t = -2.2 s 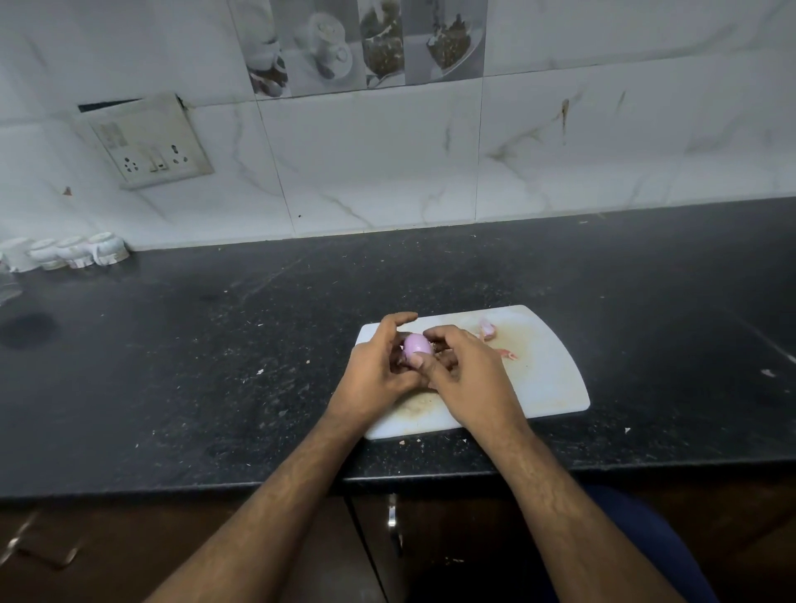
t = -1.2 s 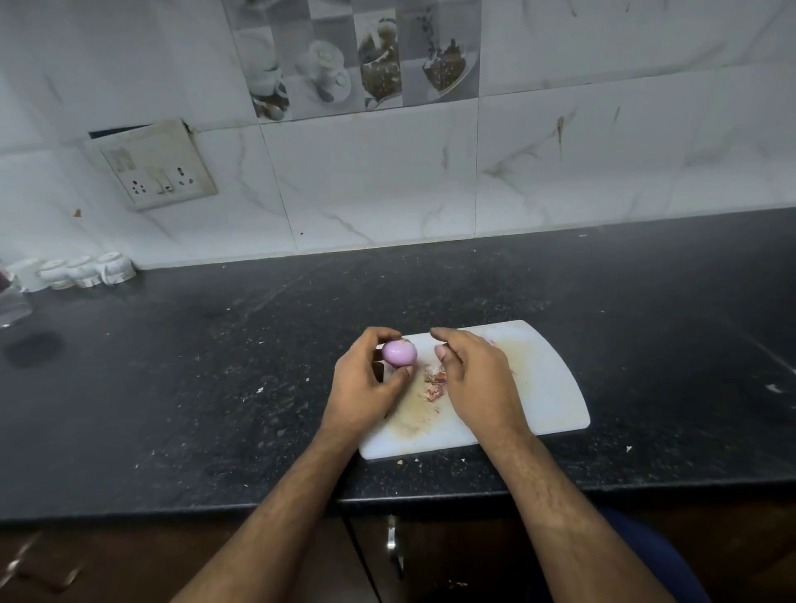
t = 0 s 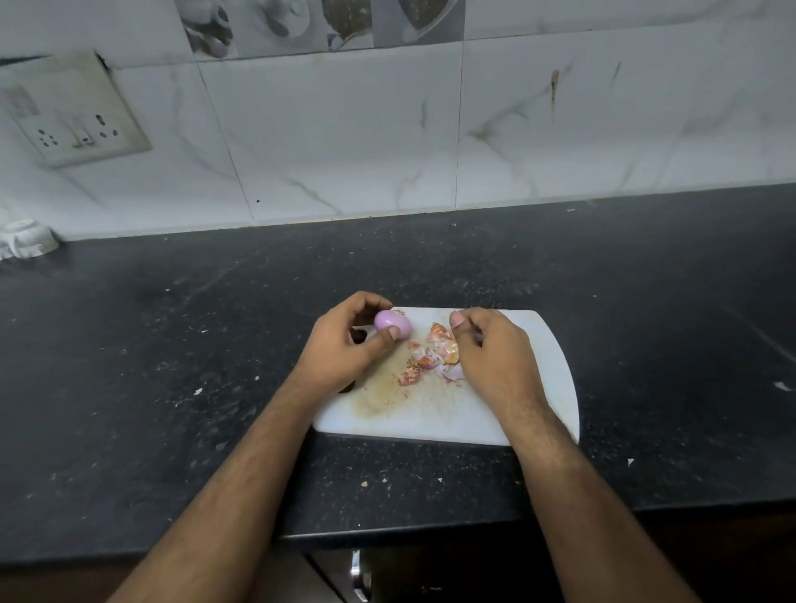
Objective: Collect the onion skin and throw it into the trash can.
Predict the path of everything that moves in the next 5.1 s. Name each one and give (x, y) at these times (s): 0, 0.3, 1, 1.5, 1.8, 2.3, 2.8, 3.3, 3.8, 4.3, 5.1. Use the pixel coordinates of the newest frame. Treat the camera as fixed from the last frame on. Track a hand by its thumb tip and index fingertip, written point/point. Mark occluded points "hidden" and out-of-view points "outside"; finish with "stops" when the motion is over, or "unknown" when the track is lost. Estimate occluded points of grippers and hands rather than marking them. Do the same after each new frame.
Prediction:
small purple onion: (392, 323) (397, 325) (405, 322) (405, 317) stops
bunch of onion skins: (434, 357) (434, 357) (434, 357) (434, 357) (414, 376) (423, 378) (423, 378) (417, 377) (396, 384) (379, 389) (482, 333)
left hand: (400, 329)/(392, 309) (391, 340)/(397, 314) (403, 328)/(408, 307) (403, 322)/(402, 298) (400, 323)/(398, 302) (403, 322)/(403, 298) (385, 295)/(373, 273) (370, 307)/(402, 344) (331, 301)/(365, 318) (312, 297)/(366, 315) (392, 321)/(393, 347)
right hand: (461, 310)/(456, 322) (454, 313)/(451, 316) (505, 304)/(490, 319) (487, 301)/(471, 305) (439, 340)/(426, 319) (495, 327)/(468, 319) (485, 326)/(459, 309) (429, 328)/(422, 325) (363, 388)/(376, 335) (374, 387)/(373, 390) (483, 328)/(471, 323)

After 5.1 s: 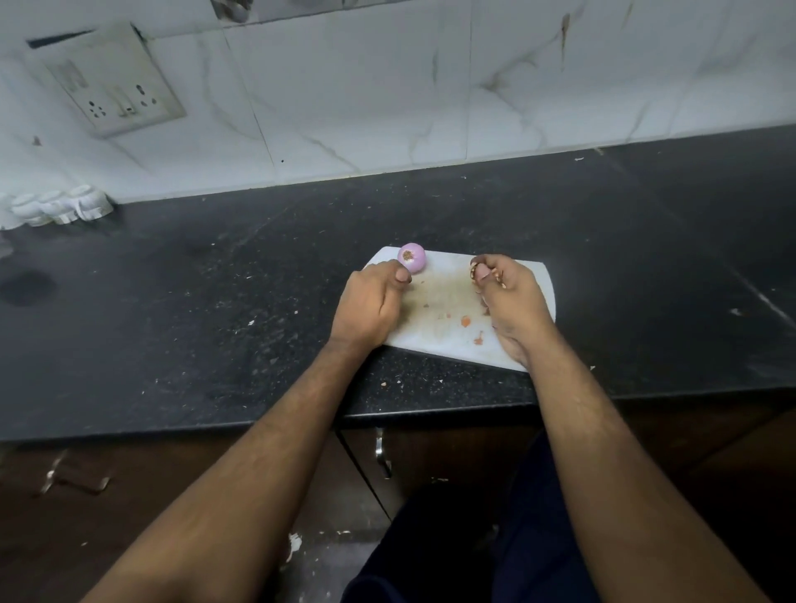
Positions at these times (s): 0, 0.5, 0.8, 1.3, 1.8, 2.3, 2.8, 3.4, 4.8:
bunch of onion skins: (480, 274) (504, 281) stops
left hand: (402, 262)/(404, 286) (499, 343)/(490, 295) (458, 319)/(445, 283) (463, 315)/(445, 290) (428, 316)/(385, 296) (424, 287)/(448, 296) (482, 314)/(476, 299) (471, 316)/(458, 294) (457, 317)/(450, 303)
right hand: (479, 268)/(468, 264) (506, 259)/(498, 255) (498, 259)/(492, 255) (491, 259)/(485, 255) (490, 261)/(482, 256) (495, 260)/(488, 254) stops

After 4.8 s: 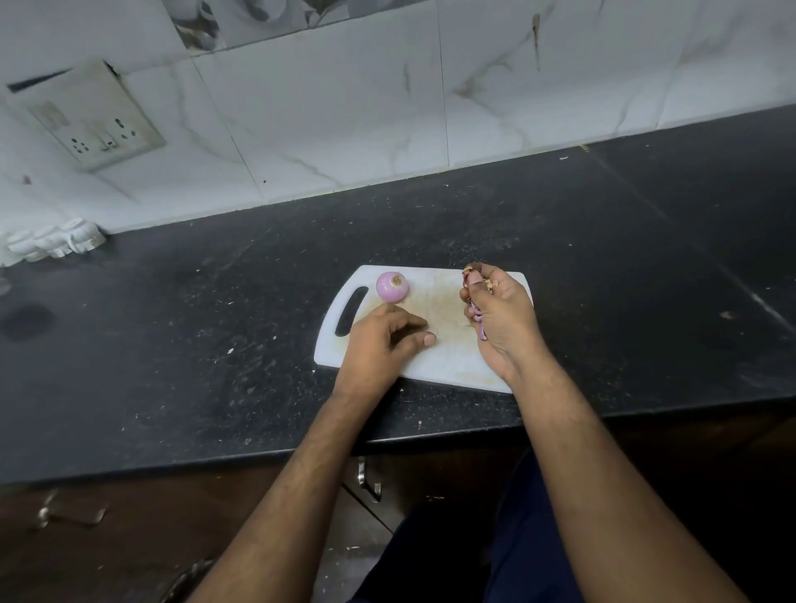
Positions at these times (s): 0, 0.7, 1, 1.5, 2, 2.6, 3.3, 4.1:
bunch of onion skins: (476, 296) (472, 300) (476, 296) (481, 296) (392, 368) (283, 455) (269, 541) hidden
left hand: (432, 337)/(425, 321) (428, 349)/(429, 334) (434, 335)/(432, 327) (414, 315)/(409, 322) (319, 339)/(327, 347) (27, 583)/(30, 597) outside outside
right hand: (468, 274)/(462, 270) (465, 277)/(458, 271) (464, 277)/(458, 273) (460, 279)/(453, 274) (430, 283)/(424, 279) (90, 524)/(76, 521) outside outside

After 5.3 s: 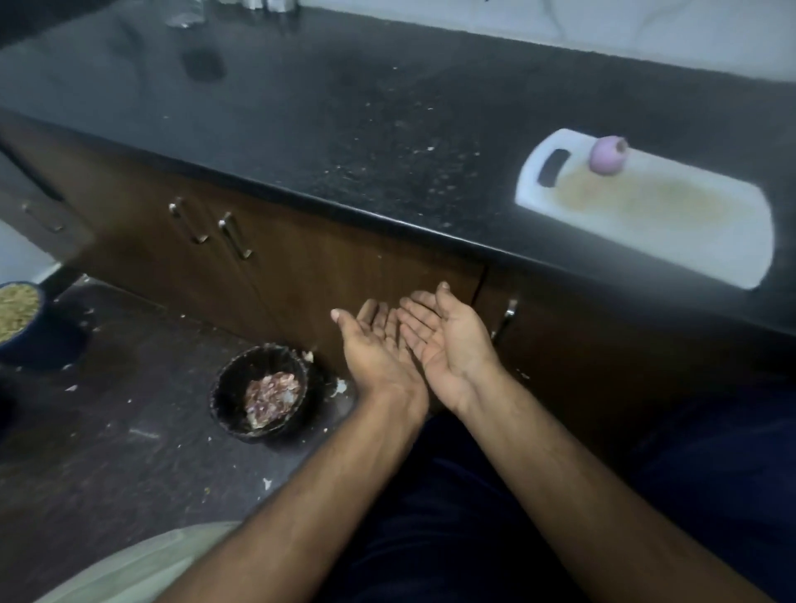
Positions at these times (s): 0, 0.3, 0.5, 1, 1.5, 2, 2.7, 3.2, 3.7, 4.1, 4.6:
left hand: (336, 304)/(378, 296) (423, 292)/(473, 288) (481, 271)/(538, 267) (578, 190)/(623, 201) (594, 143)/(599, 138) (602, 193)/(579, 167) (628, 205)/(603, 183) (394, 205)/(412, 198) (161, 377)/(215, 357) (160, 354)/(206, 338) (261, 301)/(299, 283)
right hand: (440, 284)/(408, 295) (558, 282)/(509, 281) (643, 278)/(584, 266) (769, 214)/(684, 204) (671, 174)/(661, 174) (626, 191)/(636, 192) (675, 172)/(669, 180) (509, 195)/(497, 222) (253, 334)/(248, 328) (260, 314)/(265, 309) (347, 280)/(350, 271)

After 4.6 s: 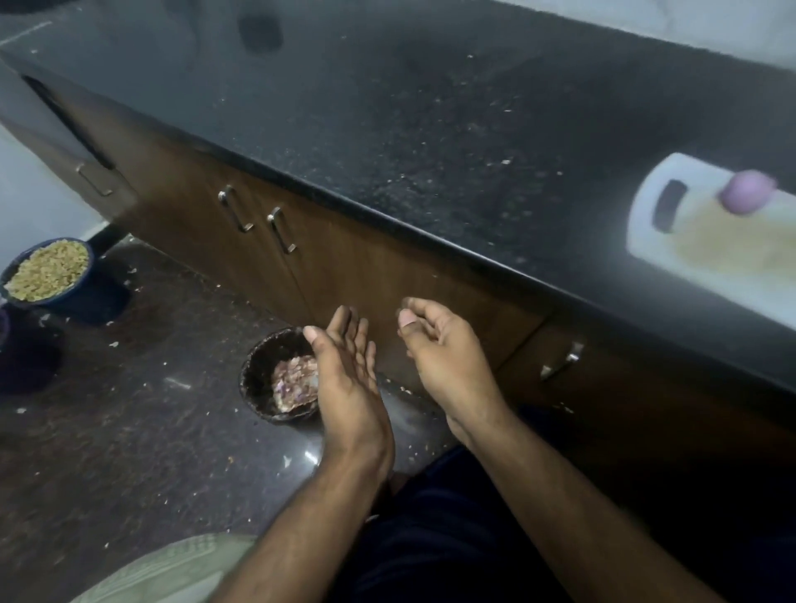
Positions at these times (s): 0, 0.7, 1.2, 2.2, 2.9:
small purple onion: (748, 191) (748, 191) (748, 191) (748, 191) outside
white plastic cutting board: (728, 236) (728, 236) (728, 236) (779, 247) (790, 246)
left hand: (310, 329)/(348, 304) (558, 367)/(600, 322) (739, 208)/(728, 196) (753, 235)/(720, 171) outside
right hand: (401, 310)/(402, 295) (696, 400)/(687, 355) outside outside outside

